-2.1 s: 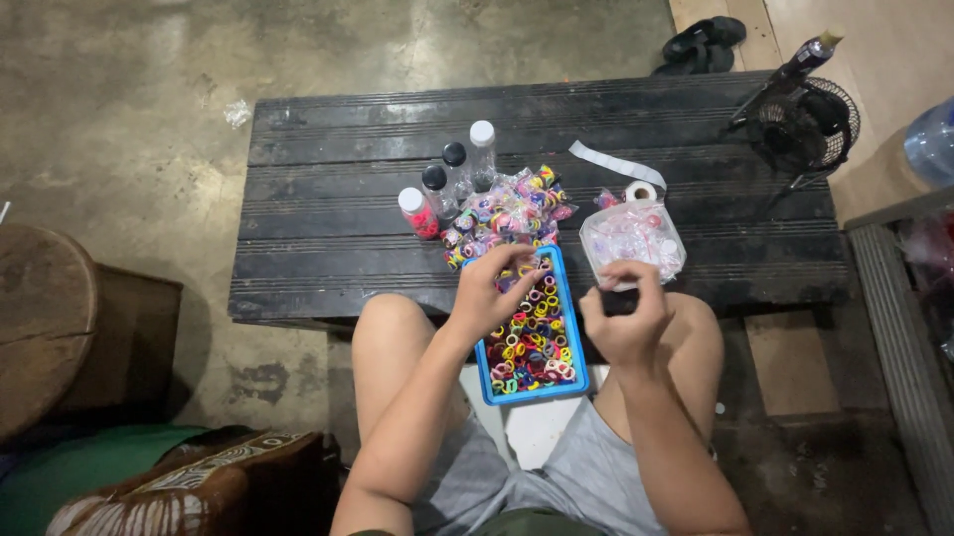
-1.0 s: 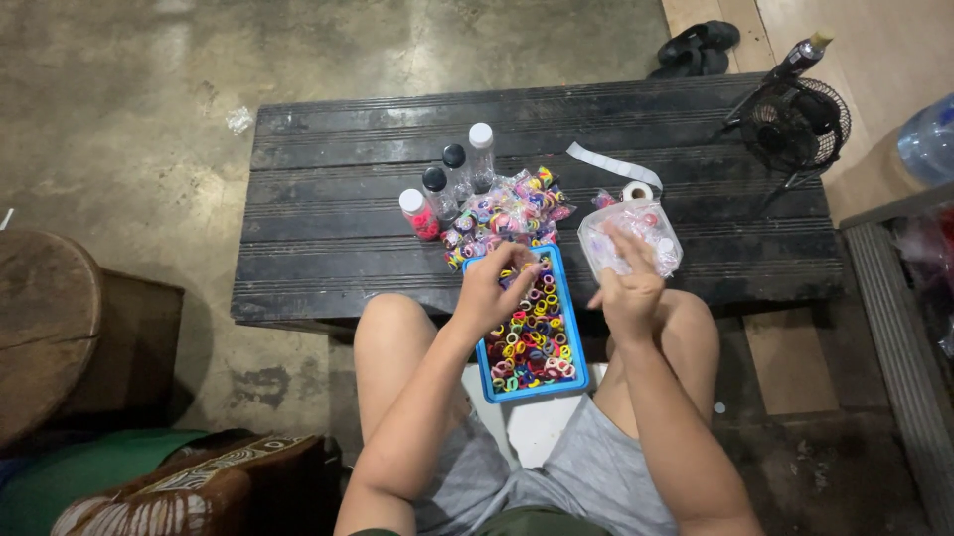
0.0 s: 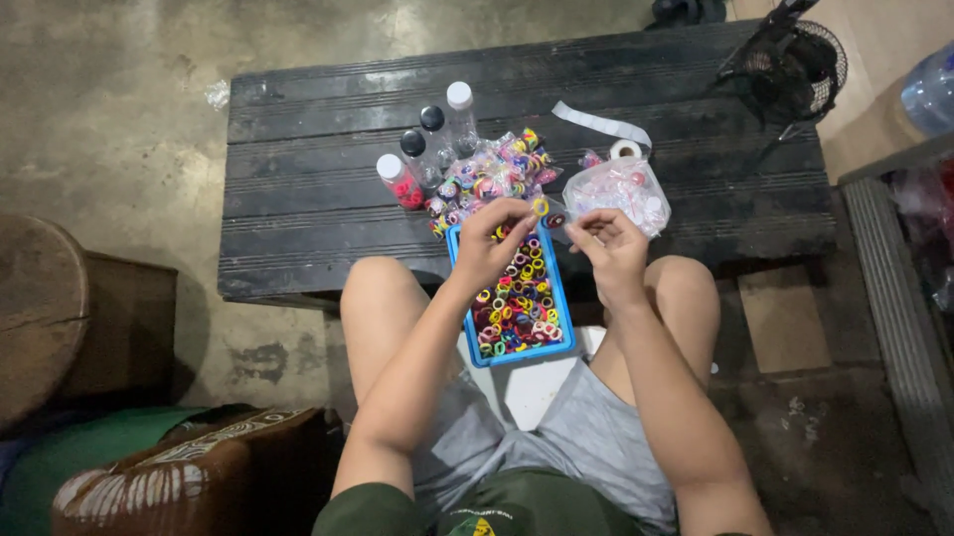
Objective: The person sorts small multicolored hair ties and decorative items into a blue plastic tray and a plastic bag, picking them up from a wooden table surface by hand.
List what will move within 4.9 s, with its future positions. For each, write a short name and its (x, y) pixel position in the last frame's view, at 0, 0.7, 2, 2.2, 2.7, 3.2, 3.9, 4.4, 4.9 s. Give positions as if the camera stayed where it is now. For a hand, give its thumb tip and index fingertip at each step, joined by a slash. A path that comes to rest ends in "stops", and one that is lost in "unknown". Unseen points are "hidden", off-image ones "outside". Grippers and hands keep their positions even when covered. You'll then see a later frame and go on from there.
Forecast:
small clear plastic bag of hair ties: (549, 213) (561, 233) (581, 240) (576, 240) (574, 245) (554, 241) (528, 240) stops
left hand: (537, 218)/(539, 215) (563, 242)/(555, 238) (524, 281)/(527, 257) (527, 287)/(530, 258) (512, 272)/(523, 264) (508, 249)/(511, 242) (510, 230)/(512, 223) (517, 242)/(514, 236) (494, 198)/(503, 200)
right hand: (570, 226)/(581, 217) (559, 243)/(560, 224) (588, 216)/(601, 206) (582, 218)/(593, 210) (578, 218)/(581, 212) (545, 228)/(544, 222) (517, 253)/(521, 238) (521, 249)/(520, 238) (506, 251)/(513, 237)

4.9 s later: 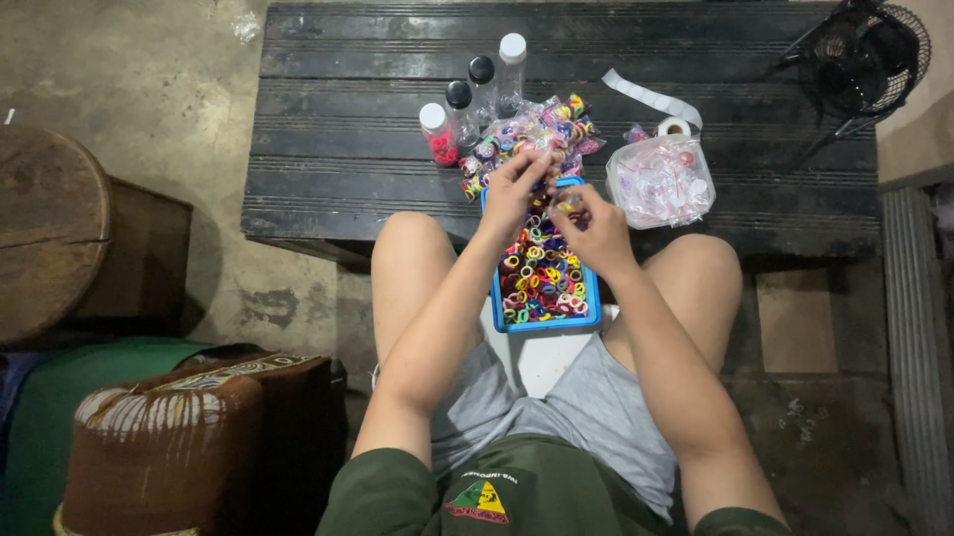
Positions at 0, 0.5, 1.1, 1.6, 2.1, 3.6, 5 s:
small clear plastic bag of hair ties: (569, 207) (566, 207) (576, 202) (583, 191) (572, 179) (573, 186) (609, 188)
left hand: (548, 156)/(555, 159) (567, 166)/(587, 165) (567, 175)/(591, 165) (585, 196)/(584, 169) (558, 166)/(563, 153) (572, 176)/(561, 180) (548, 179)/(570, 157)
right hand: (551, 214)/(560, 200) (559, 219)/(566, 216) (559, 208)/(568, 199) (570, 200)/(576, 171) (566, 205)/(582, 173) (591, 185)/(587, 188) (589, 186)/(606, 160)

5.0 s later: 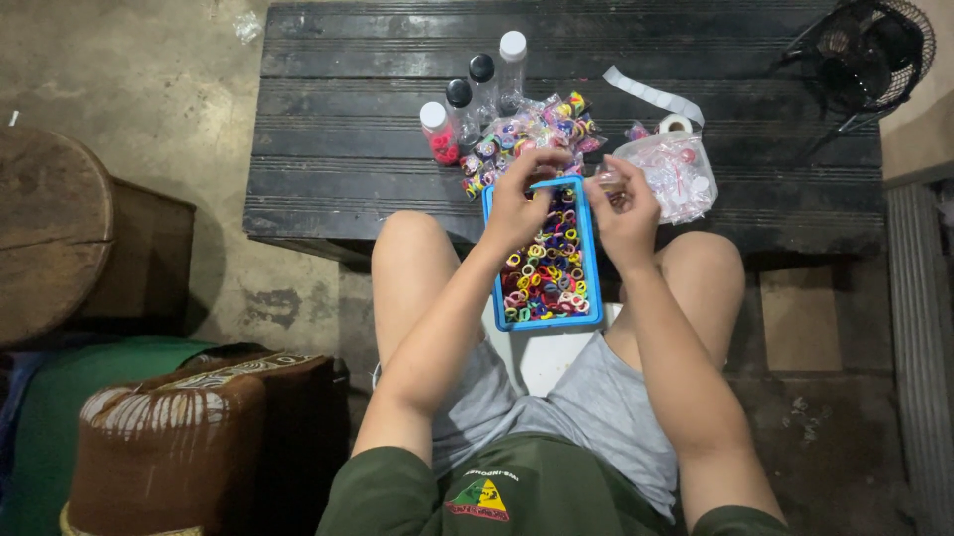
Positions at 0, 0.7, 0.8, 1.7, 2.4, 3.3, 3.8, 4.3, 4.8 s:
small clear plastic bag of hair ties: (611, 186) (616, 188) (615, 188) (590, 188) (629, 181) (612, 187) (601, 178) (586, 190) (581, 199)
left hand: (549, 177)/(571, 155) (544, 171)/(570, 177) (545, 188)/(571, 191) (600, 287)/(594, 285) (652, 312)/(635, 280) (675, 367)/(649, 323) (707, 334)/(661, 321) (549, 185)/(558, 176) (579, 197)/(572, 194)
right hand: (590, 184)/(607, 157) (593, 178)/(610, 162) (593, 180)/(609, 164) (579, 167)/(589, 157) (630, 155)/(640, 149) (604, 162)/(614, 154) (584, 173)/(594, 160) (567, 192)/(574, 176) (571, 210)/(566, 180)

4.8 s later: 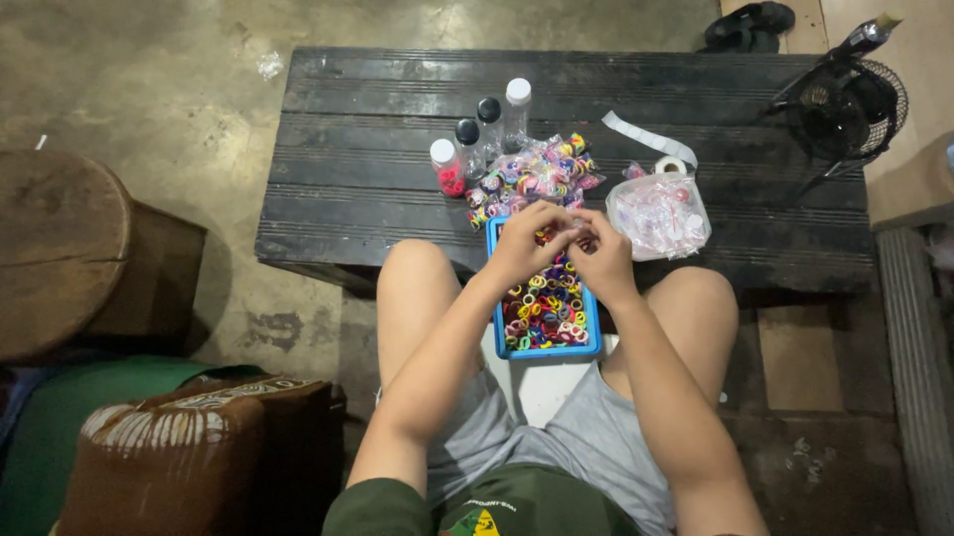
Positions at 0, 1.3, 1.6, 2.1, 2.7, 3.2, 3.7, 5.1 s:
small clear plastic bag of hair ties: (581, 234) (579, 237) (578, 237) (575, 236) (609, 232) (611, 232) (602, 239) (585, 235)
left hand: (580, 232)/(573, 229) (572, 232)/(566, 229) (571, 237)/(569, 232) (563, 224)/(567, 224) (562, 229)/(558, 208) (562, 287)/(563, 282) (546, 272)/(544, 271) (583, 238)/(585, 234)
right hand: (572, 244)/(567, 216) (567, 249)/(567, 220) (563, 254)/(570, 219) (563, 247)/(571, 222) (585, 227)/(594, 212) (588, 228)/(599, 215) (580, 239)/(589, 225) (578, 247)/(575, 220)

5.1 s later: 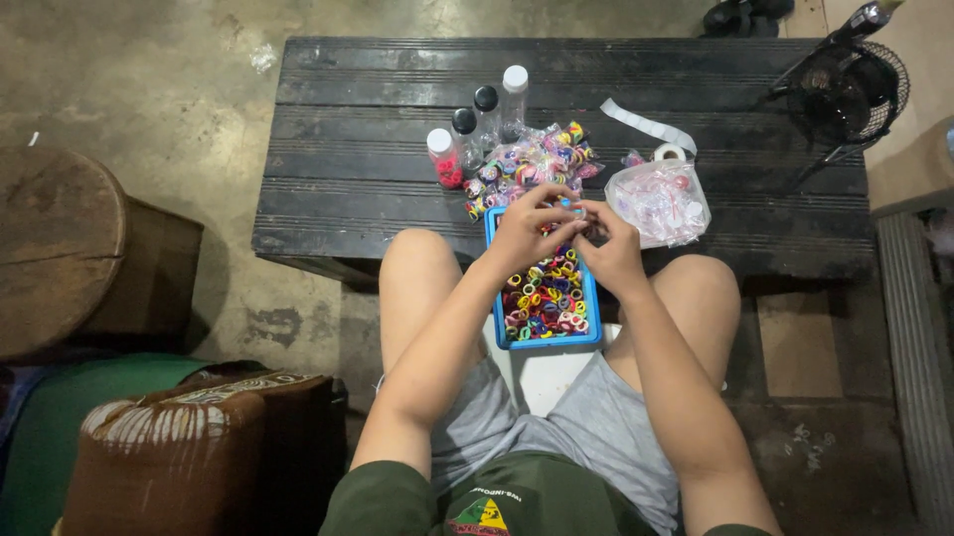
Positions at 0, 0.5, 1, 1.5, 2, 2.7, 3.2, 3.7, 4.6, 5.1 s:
small clear plastic bag of hair ties: (583, 220) (575, 223) (577, 223) (620, 209) (609, 212) (593, 217) (574, 217) (573, 210) (581, 210) (583, 208)
left hand: (580, 224)/(583, 219) (567, 212)/(565, 214) (581, 226)/(563, 230) (560, 245)/(555, 236) (564, 274)/(566, 271) (551, 215)/(551, 208) (567, 207)/(561, 206) (565, 207)/(565, 207) (578, 216)/(579, 192) (581, 223)/(579, 204)
right hand: (576, 233)/(572, 206) (562, 243)/(566, 217) (563, 250)/(561, 216) (604, 202)/(610, 192) (595, 204)/(599, 198) (577, 211)/(580, 210) (567, 227)/(569, 208) (562, 235)/(574, 193) (594, 202)/(598, 203) (597, 199)/(600, 200)

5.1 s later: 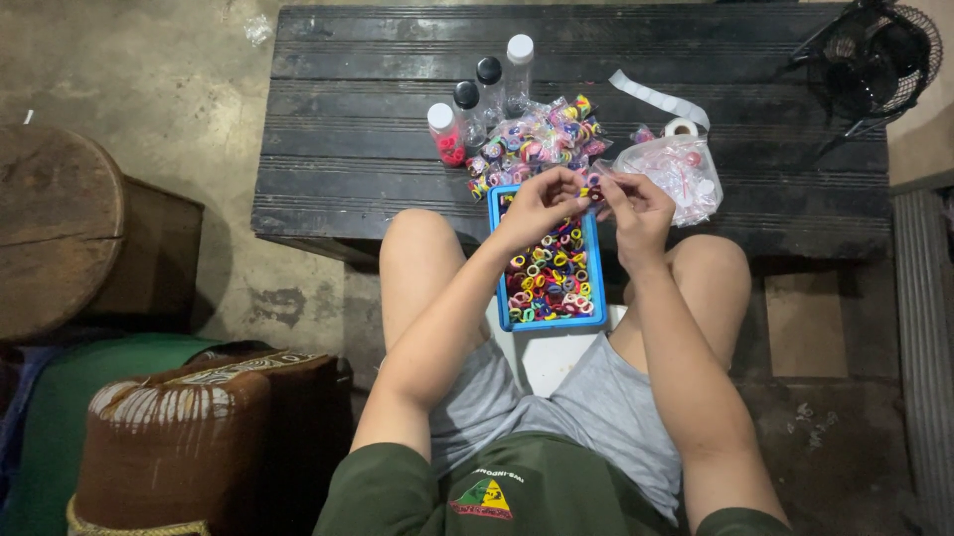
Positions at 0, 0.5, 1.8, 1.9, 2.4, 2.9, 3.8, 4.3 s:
left hand: (588, 202)/(586, 182) (582, 193)/(583, 178) (583, 188)/(578, 163) (581, 194)/(576, 158) (573, 177)/(572, 169) (584, 186)/(587, 172) (584, 178)/(588, 160) (581, 179)/(578, 168)
right hand: (605, 177)/(608, 178) (605, 179)/(621, 167) (600, 185)/(599, 185) (602, 183)/(601, 185) (602, 184)/(599, 189) (602, 187)/(604, 191) (590, 193)/(587, 200) (596, 192)/(597, 189)

